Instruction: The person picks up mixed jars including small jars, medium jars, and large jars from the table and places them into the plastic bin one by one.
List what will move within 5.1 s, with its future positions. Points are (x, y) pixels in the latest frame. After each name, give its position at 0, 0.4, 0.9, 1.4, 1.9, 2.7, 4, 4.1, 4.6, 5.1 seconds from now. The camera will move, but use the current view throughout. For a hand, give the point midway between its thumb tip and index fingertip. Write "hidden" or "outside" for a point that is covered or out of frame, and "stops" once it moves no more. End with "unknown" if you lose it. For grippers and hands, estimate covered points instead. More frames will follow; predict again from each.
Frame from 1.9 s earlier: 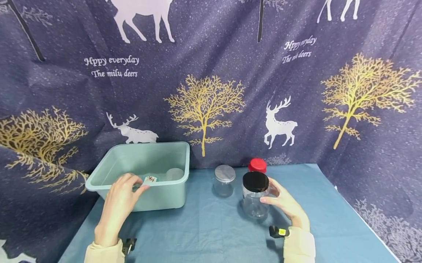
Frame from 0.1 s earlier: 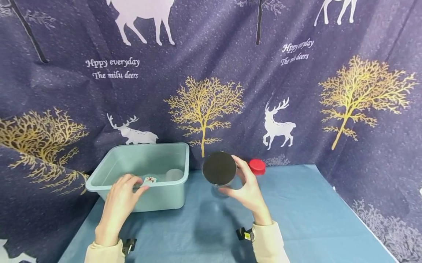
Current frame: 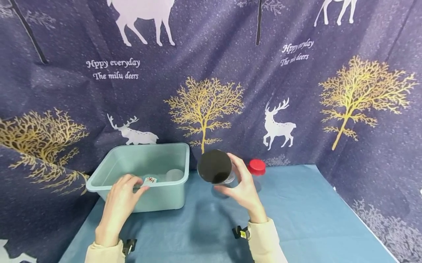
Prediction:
large clear jar with black lid: (218, 169) (195, 160) (176, 153) (172, 156) (165, 160) (142, 167) stops
right hand: (220, 173) (200, 164) (180, 154) (172, 161) (163, 169) (159, 168) (212, 155) (218, 156) (251, 158) (264, 165)

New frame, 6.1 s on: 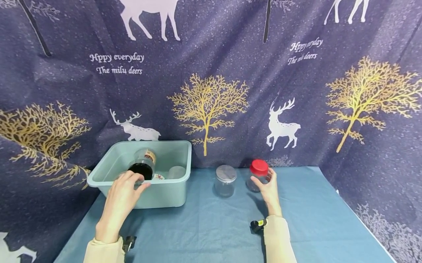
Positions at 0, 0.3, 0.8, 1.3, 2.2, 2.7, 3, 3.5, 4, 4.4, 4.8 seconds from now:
clear jar with red lid: (258, 175) (258, 175) (259, 174) (261, 171) (257, 163) (250, 162) (243, 162) (221, 162) (195, 158) (186, 155) (180, 155)
right hand: (260, 173) (260, 173) (261, 173) (263, 171) (259, 162) (251, 162) (243, 163) (221, 163) (196, 160) (186, 155) (179, 157)

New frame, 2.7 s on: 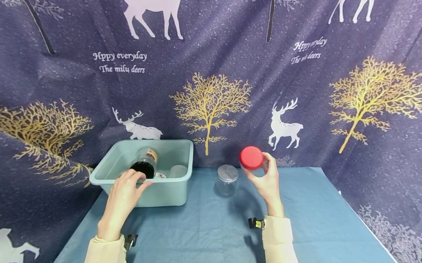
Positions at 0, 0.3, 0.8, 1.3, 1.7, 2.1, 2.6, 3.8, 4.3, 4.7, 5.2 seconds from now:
clear jar with red lid: (253, 161) (246, 162) (223, 161) (197, 157) (187, 154) (182, 154) (176, 157) (167, 164) stops
right hand: (253, 162) (245, 163) (223, 163) (198, 159) (188, 154) (181, 156) (176, 160) (178, 157) (192, 147) (212, 148) (229, 160)

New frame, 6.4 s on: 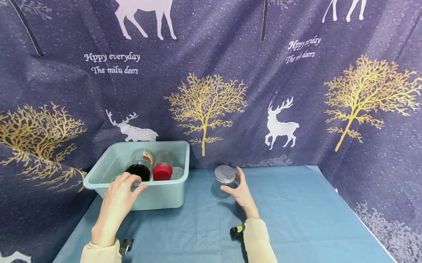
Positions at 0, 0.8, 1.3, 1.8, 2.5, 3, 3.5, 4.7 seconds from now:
clear jar with silver lid: (224, 181) (224, 181) (225, 181) (228, 174) (217, 151) (188, 147) (175, 151) (171, 165)
right hand: (229, 176) (226, 179) (227, 179) (230, 174) (219, 153) (189, 148) (174, 152) (176, 152)

